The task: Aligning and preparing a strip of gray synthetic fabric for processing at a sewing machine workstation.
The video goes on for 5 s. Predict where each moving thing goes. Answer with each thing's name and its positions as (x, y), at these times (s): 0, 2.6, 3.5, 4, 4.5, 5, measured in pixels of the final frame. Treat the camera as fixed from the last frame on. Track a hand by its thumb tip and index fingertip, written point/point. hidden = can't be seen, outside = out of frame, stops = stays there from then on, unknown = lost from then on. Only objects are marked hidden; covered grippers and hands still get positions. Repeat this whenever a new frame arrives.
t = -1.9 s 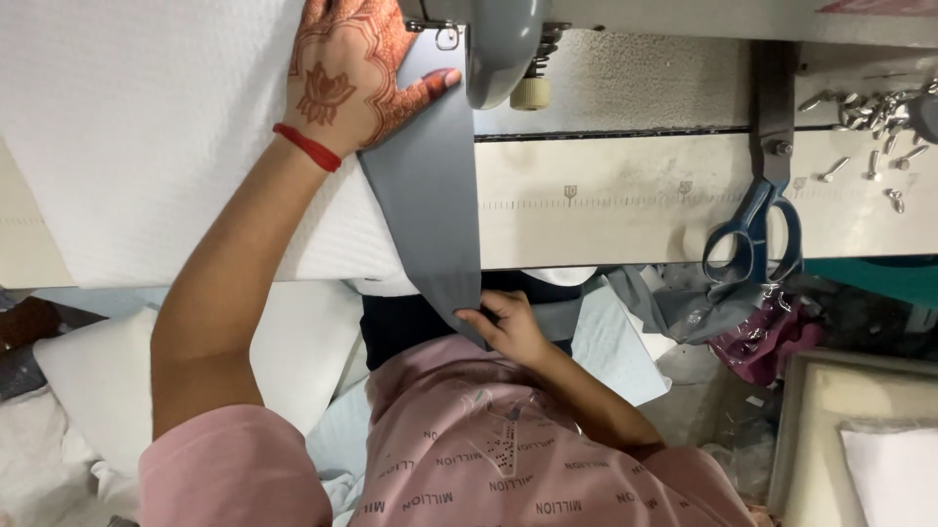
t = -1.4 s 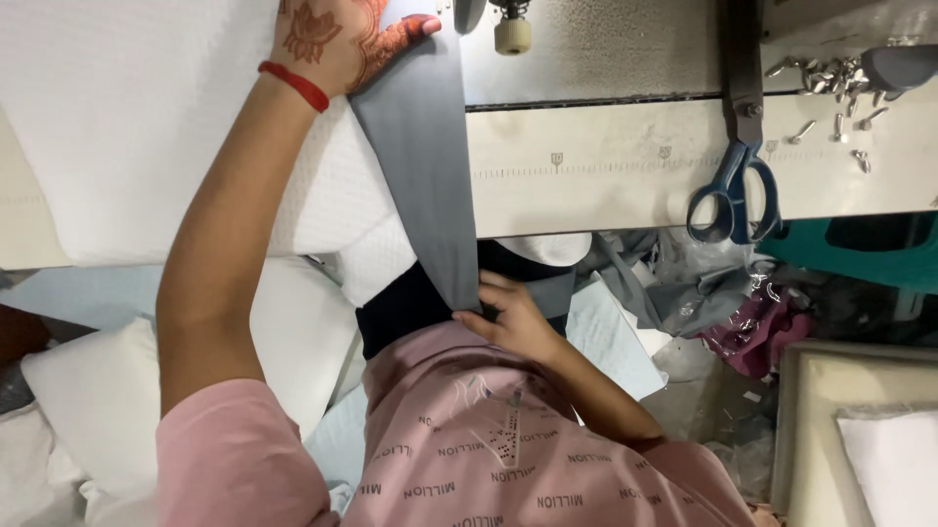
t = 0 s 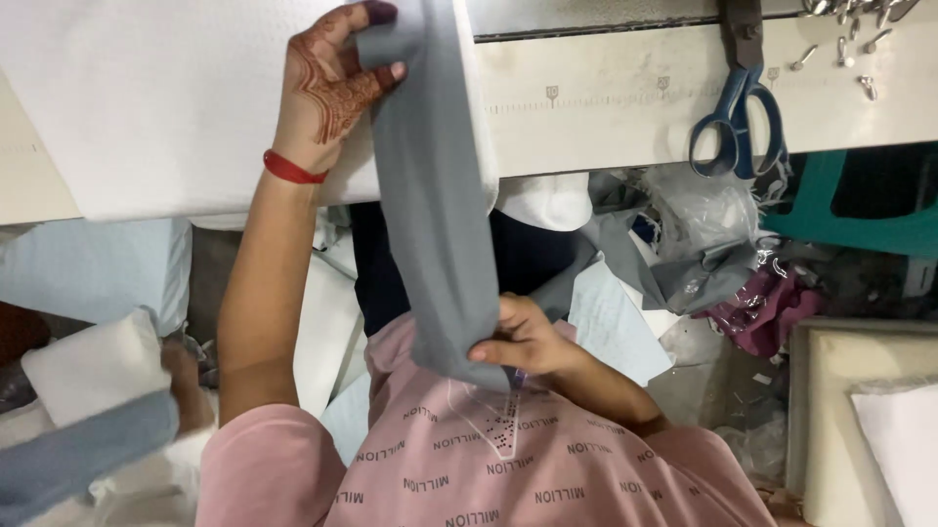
gray fabric strip: (437, 198) (436, 191) (428, 155) (414, 138) (422, 156) (442, 165)
white textured fabric panel: (169, 102) (195, 94) (193, 58) (164, 90) (174, 94) (188, 100)
left hand: (404, 74)/(385, 7) (450, 48)/(419, 32) (441, 39)/outside outside/(359, 27) unknown
right hand: (473, 355)/(453, 323) (466, 293)/(485, 294) (462, 274)/(481, 275) (452, 262)/(470, 259) (461, 300)/(461, 289) (477, 323)/(476, 311)

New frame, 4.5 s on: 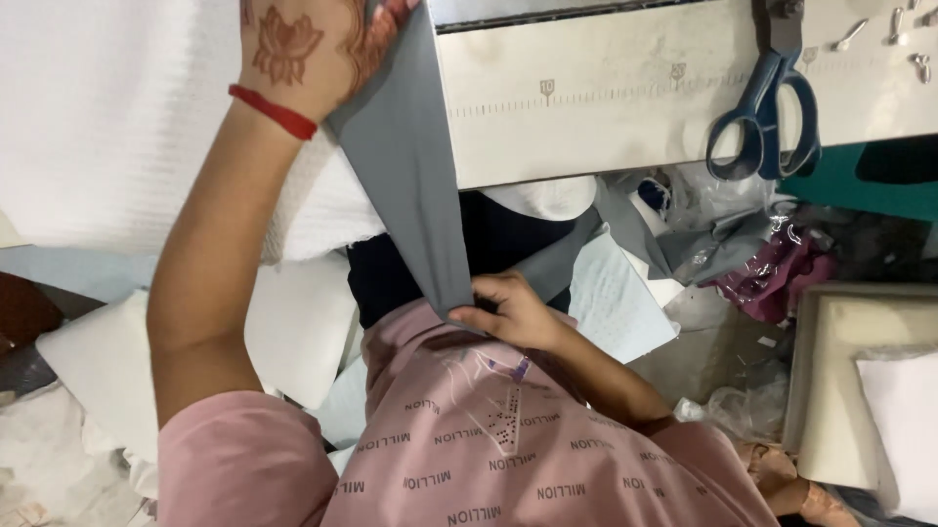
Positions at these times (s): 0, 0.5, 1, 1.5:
gray fabric strip: (410, 161) (428, 183) (451, 203) (450, 185)
white textured fabric panel: (126, 121) (132, 140) (132, 140) (244, 128)
right hand: (457, 315)/(457, 303) (472, 342)/(471, 329) (479, 354)/(479, 344) (495, 309)/(498, 306)

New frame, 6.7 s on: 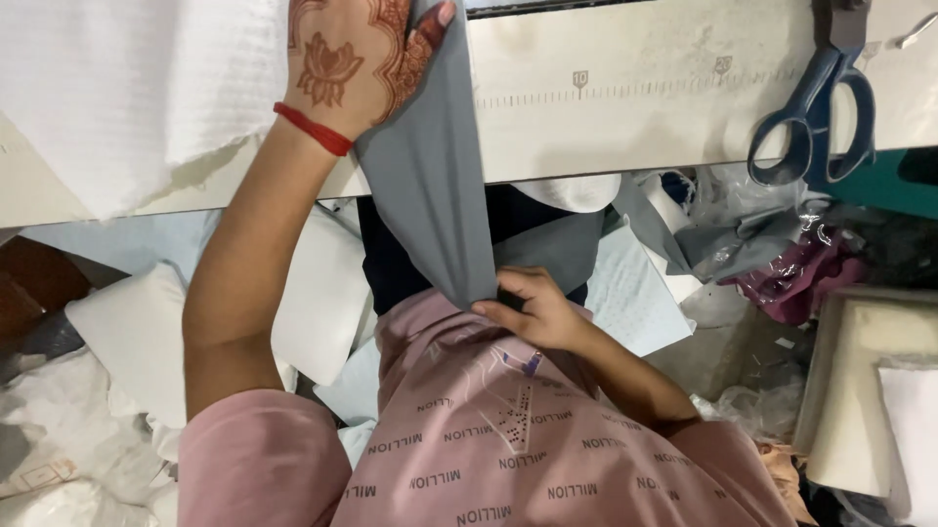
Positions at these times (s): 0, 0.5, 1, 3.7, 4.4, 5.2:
gray fabric strip: (434, 183) (435, 183) (431, 175) (533, 70) (577, 130) (568, 140)
white textured fabric panel: (154, 81) (148, 100) (143, 118) (234, 38) (134, 170) (112, 174)
right hand: (474, 309)/(470, 293) (484, 191)/(488, 146) (460, 148)/(473, 73) (582, 217)/(608, 192) (688, 326)/(641, 300) (607, 304)/(569, 263)

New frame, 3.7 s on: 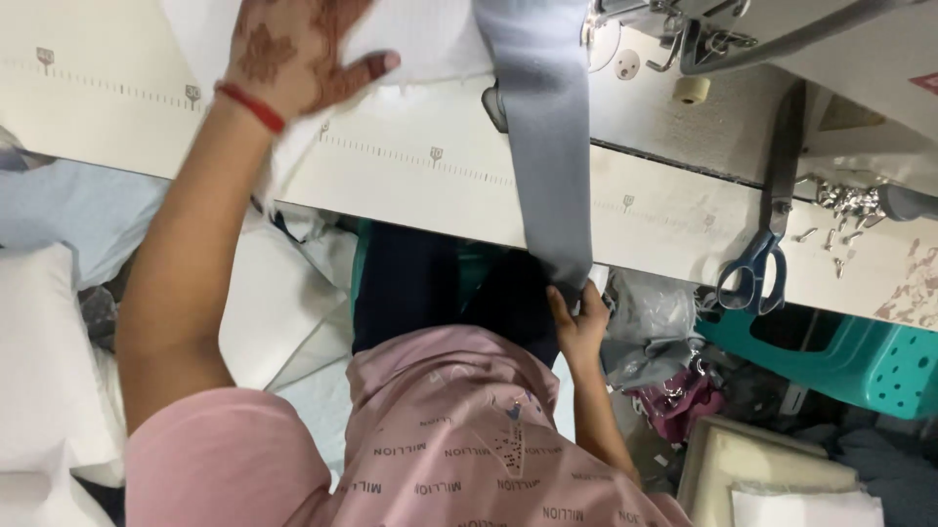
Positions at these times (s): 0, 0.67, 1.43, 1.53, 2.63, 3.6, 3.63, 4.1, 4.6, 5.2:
gray fabric strip: (554, 161) (613, 221) (587, 224) (585, 221) (384, 154) (500, 190) (497, 190) (452, 213) (451, 195) (450, 192)
white textured fabric panel: (352, 44) (227, 119) (204, 115) (202, 115) hidden (208, 59) (208, 57) (201, 61) (208, 68) (212, 61)
left hand: (394, 57)/outside (471, 153)/(452, 84) (426, 151)/(367, 73) (425, 146)/(370, 66) unknown
right hand: (560, 285)/(584, 270) (657, 385)/(629, 358) (588, 358)/(559, 319) (590, 345)/(557, 310) (352, 271)/(345, 281) (510, 291)/(507, 273) (506, 295)/(502, 279) (438, 335)/(429, 313) (457, 305)/(459, 297) (464, 300)/(467, 296)

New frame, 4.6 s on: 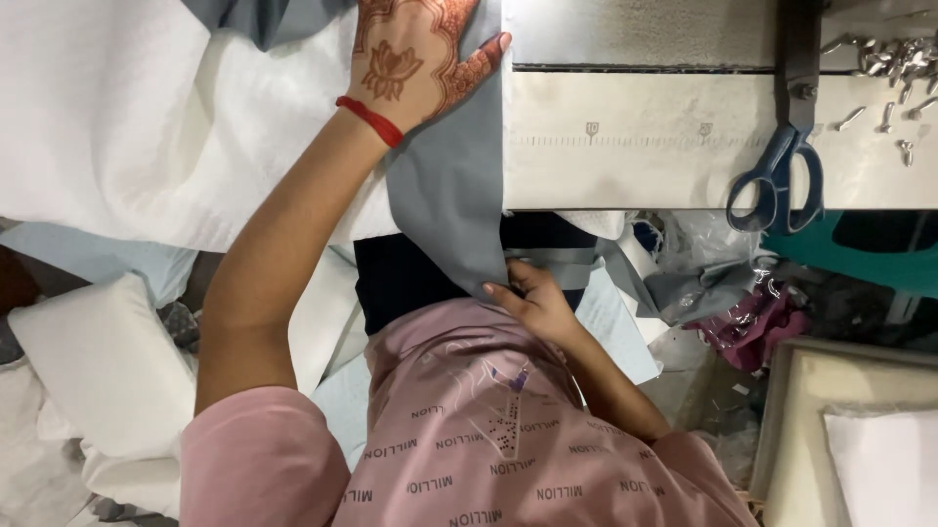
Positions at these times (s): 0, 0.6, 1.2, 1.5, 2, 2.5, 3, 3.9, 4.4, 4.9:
gray fabric strip: (450, 183) (446, 180) (442, 185) (441, 184) (431, 177) (448, 222) (447, 210) (444, 185) (447, 164) (454, 152)
white textured fabric panel: (183, 124) (182, 115) (184, 123) (181, 124) (165, 130) (207, 139) (180, 109) (183, 105) (180, 109) (175, 135)
left hand: (500, 42)/outside (490, 44)/outside (486, 48)/outside (419, 37)/(417, 6) (383, 27)/(393, 32) (481, 125)/(478, 45) (493, 126)/(485, 34) (484, 88)/outside (483, 47)/(429, 20) (437, 14)/(428, 43)
right hand: (487, 291)/(488, 282) (490, 285)/(493, 280) (477, 308)/(472, 296) (469, 348)/(462, 334) (457, 326)/(450, 315) (456, 324)/(453, 316) (460, 298)/(462, 291) (466, 282)/(467, 274) stops

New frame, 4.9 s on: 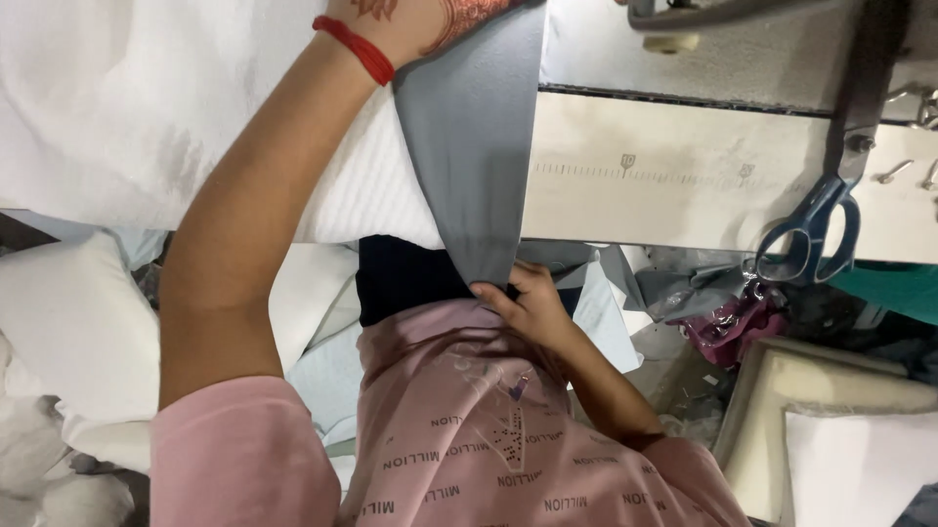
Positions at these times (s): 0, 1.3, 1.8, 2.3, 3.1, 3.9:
gray fabric strip: (472, 146) (483, 255) (476, 232) (477, 221) (483, 180) (473, 217)
white textured fabric panel: (154, 102) (215, 217) (209, 169) (213, 146) (192, 112) (181, 81)
left hand: outside/(454, 12) (482, 188)/(481, 133) (530, 170)/(528, 61) (538, 163)/(533, 28) (521, 76)/(449, 45) (511, 51)/(495, 27)
right hand: (475, 286)/(477, 273) (477, 340)/(480, 334) (476, 327)/(479, 320) (478, 315)/(477, 305) (483, 310)/(485, 303) (472, 368)/(469, 357)

